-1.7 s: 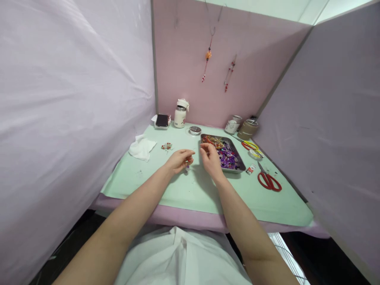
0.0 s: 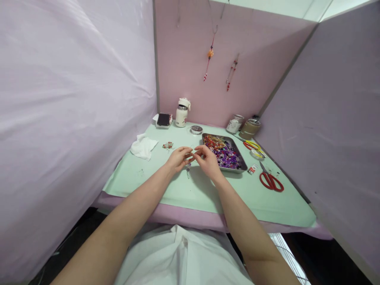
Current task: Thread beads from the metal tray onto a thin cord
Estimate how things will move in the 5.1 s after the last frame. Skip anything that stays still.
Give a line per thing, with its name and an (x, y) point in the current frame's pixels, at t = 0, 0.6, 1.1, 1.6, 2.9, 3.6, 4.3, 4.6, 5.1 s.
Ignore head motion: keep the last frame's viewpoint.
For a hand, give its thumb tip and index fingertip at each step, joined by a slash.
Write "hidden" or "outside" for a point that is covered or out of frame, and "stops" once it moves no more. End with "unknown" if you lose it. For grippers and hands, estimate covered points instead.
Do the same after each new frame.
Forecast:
left hand: (193, 148)/(190, 150) (197, 149)/(194, 152) (197, 150)/(195, 152) (197, 152)/(197, 154) (198, 157)/(200, 159) (203, 159)/(201, 162) (204, 161)/(201, 164) (201, 155)/(200, 158) (199, 153)/(197, 156)
right hand: (195, 154)/(193, 151) (199, 150)/(198, 152) (197, 153)/(203, 145) (199, 153)/(203, 145) (199, 156)/(199, 155) (204, 152)/(205, 154) (202, 151)/(200, 154) (200, 154)/(203, 156) (200, 151)/(202, 154)

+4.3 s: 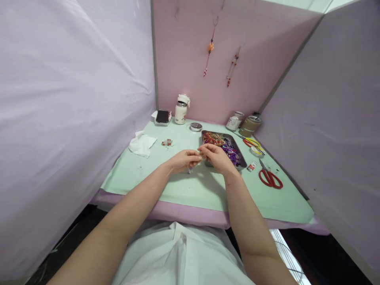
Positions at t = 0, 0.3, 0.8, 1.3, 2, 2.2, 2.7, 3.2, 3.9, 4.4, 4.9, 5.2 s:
left hand: (203, 159)/(201, 161) (201, 153)/(199, 155) (198, 151)/(196, 153) (199, 152)/(195, 154) (197, 156)/(197, 158) (200, 153)/(197, 156) (199, 150)/(196, 151) (199, 149)/(195, 151) (197, 150)/(194, 153) (199, 152)/(195, 154) stops

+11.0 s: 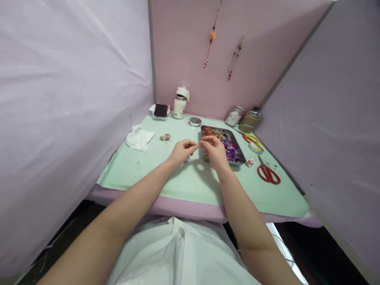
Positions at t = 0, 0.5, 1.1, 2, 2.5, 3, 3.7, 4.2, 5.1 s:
thin cord strung with beads: (189, 156) (190, 160) (188, 166) (188, 157) (189, 158) (188, 157) (189, 156) (191, 155) (188, 158)
left hand: (200, 146)/(198, 148) (201, 149)/(199, 151) (201, 160)/(199, 159) (198, 145)/(197, 147) (197, 145)/(195, 148) (199, 145)/(195, 147) (197, 149)/(196, 150) (199, 151)/(197, 152) (198, 145)/(196, 147)
right hand: (201, 141)/(203, 139) (203, 142)/(202, 139) (197, 152)/(195, 146) (200, 141)/(202, 146) (198, 142)/(201, 147) (200, 142)/(201, 146) (198, 146)/(197, 143) (197, 149)/(196, 149) (200, 144)/(199, 146)

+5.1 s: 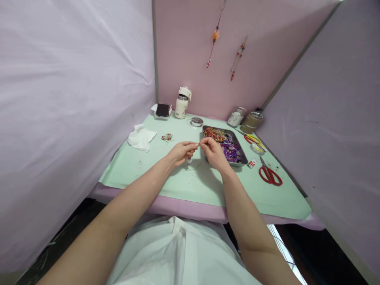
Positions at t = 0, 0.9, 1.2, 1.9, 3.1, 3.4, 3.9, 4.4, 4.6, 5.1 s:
right hand: (202, 144)/(201, 146) (201, 145)/(202, 143) (203, 147)/(199, 146) (201, 144)/(201, 145) (201, 145)/(201, 147) (203, 144)/(204, 144) (204, 143)/(206, 141) (203, 143)/(205, 138) (203, 143)/(205, 138) (202, 142)/(200, 144)

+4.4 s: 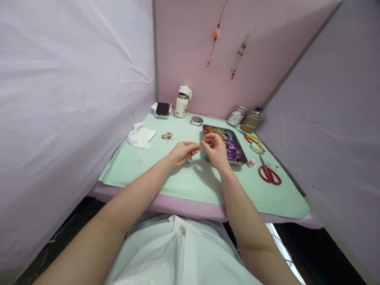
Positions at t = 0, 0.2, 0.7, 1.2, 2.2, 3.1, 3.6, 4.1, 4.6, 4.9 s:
right hand: (203, 142)/(205, 137) (203, 142)/(205, 137) (201, 142)/(200, 143) (197, 148)/(195, 147) (197, 146)/(196, 145) (199, 143)/(199, 144) (199, 142)/(201, 143) (200, 143)/(202, 143) (200, 143)/(201, 143) (201, 144)/(197, 140)

